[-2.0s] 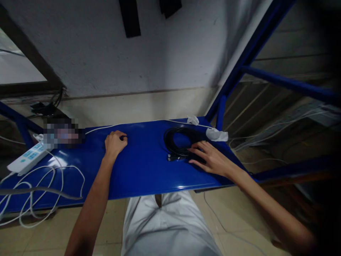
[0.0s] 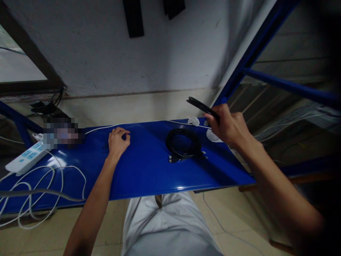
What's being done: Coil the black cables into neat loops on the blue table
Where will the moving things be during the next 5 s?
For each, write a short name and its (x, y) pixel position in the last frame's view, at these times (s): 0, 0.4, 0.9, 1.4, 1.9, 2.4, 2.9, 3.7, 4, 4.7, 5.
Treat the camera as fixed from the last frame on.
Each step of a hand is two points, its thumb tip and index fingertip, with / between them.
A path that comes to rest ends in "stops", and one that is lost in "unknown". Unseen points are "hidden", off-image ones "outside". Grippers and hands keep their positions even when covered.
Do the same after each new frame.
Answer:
coiled black cable: (205, 110) (159, 123) (147, 139) (150, 137) (147, 138) (147, 138) (146, 139) (148, 142) stops
left hand: (127, 134)/(130, 133) (132, 130)/(133, 127) (142, 137)/(140, 136) (152, 151)/(147, 149) (145, 151)/(142, 149) (147, 153)/(145, 151) (143, 152)/(146, 150) (102, 129)/(95, 131) (99, 130)/(92, 132) (109, 130)/(104, 130) (115, 131)/(111, 130)
right hand: (206, 116)/(208, 109) (155, 137)/(161, 129) (141, 149)/(145, 144) (148, 151)/(145, 145) (147, 152)/(149, 148) (147, 153)/(149, 149) (148, 151)/(150, 151) (148, 146)/(154, 146) (149, 145)/(155, 146) (127, 138)/(127, 133) (126, 139)/(125, 139)

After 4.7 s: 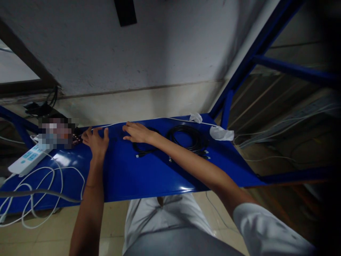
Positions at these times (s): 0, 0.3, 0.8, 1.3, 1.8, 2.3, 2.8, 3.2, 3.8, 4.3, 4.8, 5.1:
coiled black cable: (146, 144) (146, 144) (146, 144) (148, 140) (150, 141) (148, 142) (148, 141) (148, 141) (145, 135) stops
left hand: (107, 130)/(102, 129) (113, 130)/(109, 129) (130, 134)/(131, 130) (144, 138)/(145, 129) (149, 143)/(151, 138) (148, 141)/(151, 138) (149, 140)/(149, 139) (153, 149)/(150, 136) (150, 145)/(149, 144) (143, 135)/(142, 136) (147, 137)/(148, 137) (145, 135)/(147, 132)
right hand: (125, 138)/(125, 132) (125, 139)/(124, 138) (140, 137)/(138, 138) (153, 138)/(151, 138) (152, 142)/(148, 142) (153, 140)/(149, 140) (150, 141)/(148, 139) (152, 137)/(150, 138) (152, 133)/(151, 133) (150, 139)/(150, 141) (148, 141)/(147, 141) (147, 142)/(146, 142)

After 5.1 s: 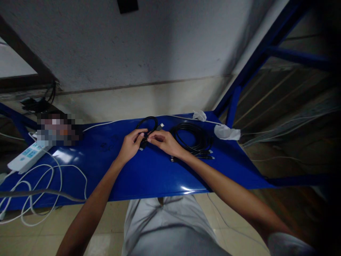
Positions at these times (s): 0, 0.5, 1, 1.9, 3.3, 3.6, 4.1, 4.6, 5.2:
left hand: (145, 133)/(148, 130) (147, 137)/(148, 135) (147, 137)/(149, 136) (150, 141)/(151, 139) (150, 146)/(147, 146) (150, 146)/(148, 145) (150, 145)/(152, 144) (152, 145)/(152, 142) (152, 142)/(150, 140)
right hand: (148, 140)/(147, 140) (148, 141)/(147, 142) (151, 138)/(150, 137) (151, 142)/(151, 142) (151, 146)/(148, 144) (153, 144)/(148, 142) (154, 144)/(151, 143) (154, 144)/(151, 142) (151, 145)/(150, 142)

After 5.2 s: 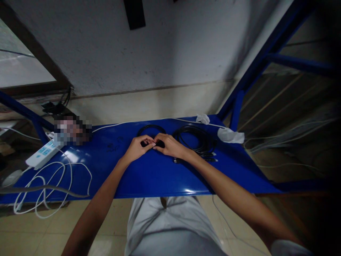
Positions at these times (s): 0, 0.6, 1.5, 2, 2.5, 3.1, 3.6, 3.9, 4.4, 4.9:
coiled black cable: (152, 138) (152, 138) (150, 135) (149, 130) (151, 131) (151, 132) (151, 133) (152, 134) (150, 137) (150, 139)
left hand: (156, 143)/(154, 142) (156, 144)/(155, 144) (152, 142)/(153, 132) (148, 135)/(148, 128) (151, 137)/(152, 130) (150, 136)/(152, 132) (151, 135)/(151, 133) (150, 136)/(150, 134) (154, 141)/(152, 139) (155, 145)/(154, 143)
right hand: (155, 147)/(154, 144) (154, 153)/(152, 146) (158, 136)/(155, 134) (155, 140)/(152, 139) (153, 139)/(150, 140) (153, 139)/(151, 137) (152, 141)/(150, 140) (153, 140)/(152, 138) (155, 146)/(153, 147) (155, 146)/(153, 148)

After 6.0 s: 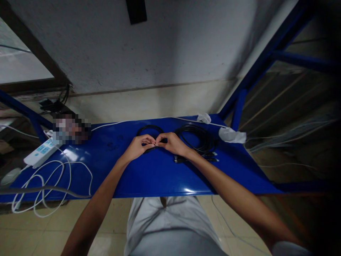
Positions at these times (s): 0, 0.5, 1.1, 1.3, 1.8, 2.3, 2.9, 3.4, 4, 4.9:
coiled black cable: (150, 138) (151, 137) (149, 137) (149, 137) (150, 138) (150, 138) (152, 141) (157, 149) (154, 152) (151, 152)
coiled black cable: hidden hidden hidden hidden hidden hidden (193, 142) (193, 142) (192, 141) (195, 113)
left hand: (156, 145)/(155, 143) (156, 145)/(154, 141) (157, 144)/(154, 144) (157, 144)/(153, 144) (156, 145)/(154, 145) (159, 146)/(154, 145) (159, 152)/(156, 152) (157, 157)/(156, 155) (147, 134)/(146, 137) (149, 138)/(149, 135)
right hand: (157, 143)/(156, 145) (157, 144)/(154, 144) (156, 145)/(155, 145) (155, 143)/(155, 145) (157, 142)/(155, 143) (156, 142)/(157, 141) (178, 146)/(177, 138) (203, 162)/(202, 145) (201, 147)/(200, 143) (192, 104)/(199, 111)

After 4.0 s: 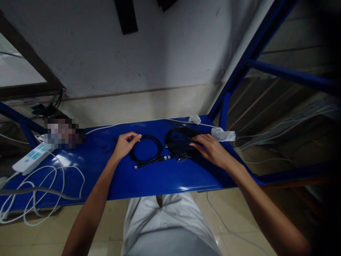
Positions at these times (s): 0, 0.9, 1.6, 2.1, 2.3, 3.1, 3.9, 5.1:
coiled black cable: (183, 140) (184, 114) (140, 137) (146, 149) (148, 150) (147, 152) (149, 149) (148, 147)
left hand: (141, 135)/(140, 139) (143, 139)/(144, 136) (128, 125)/(141, 131) (142, 134)/(144, 132) (144, 138)/(145, 136) (143, 138)/(139, 140) (143, 136)/(142, 141) (141, 135)/(140, 134)
right hand: (192, 145)/(190, 142) (181, 106)/(188, 112) (137, 157)/(143, 152) (148, 176)/(147, 163) (144, 160)/(143, 153) (114, 141)/(112, 140) (138, 130)/(137, 131) (138, 128)/(141, 127)

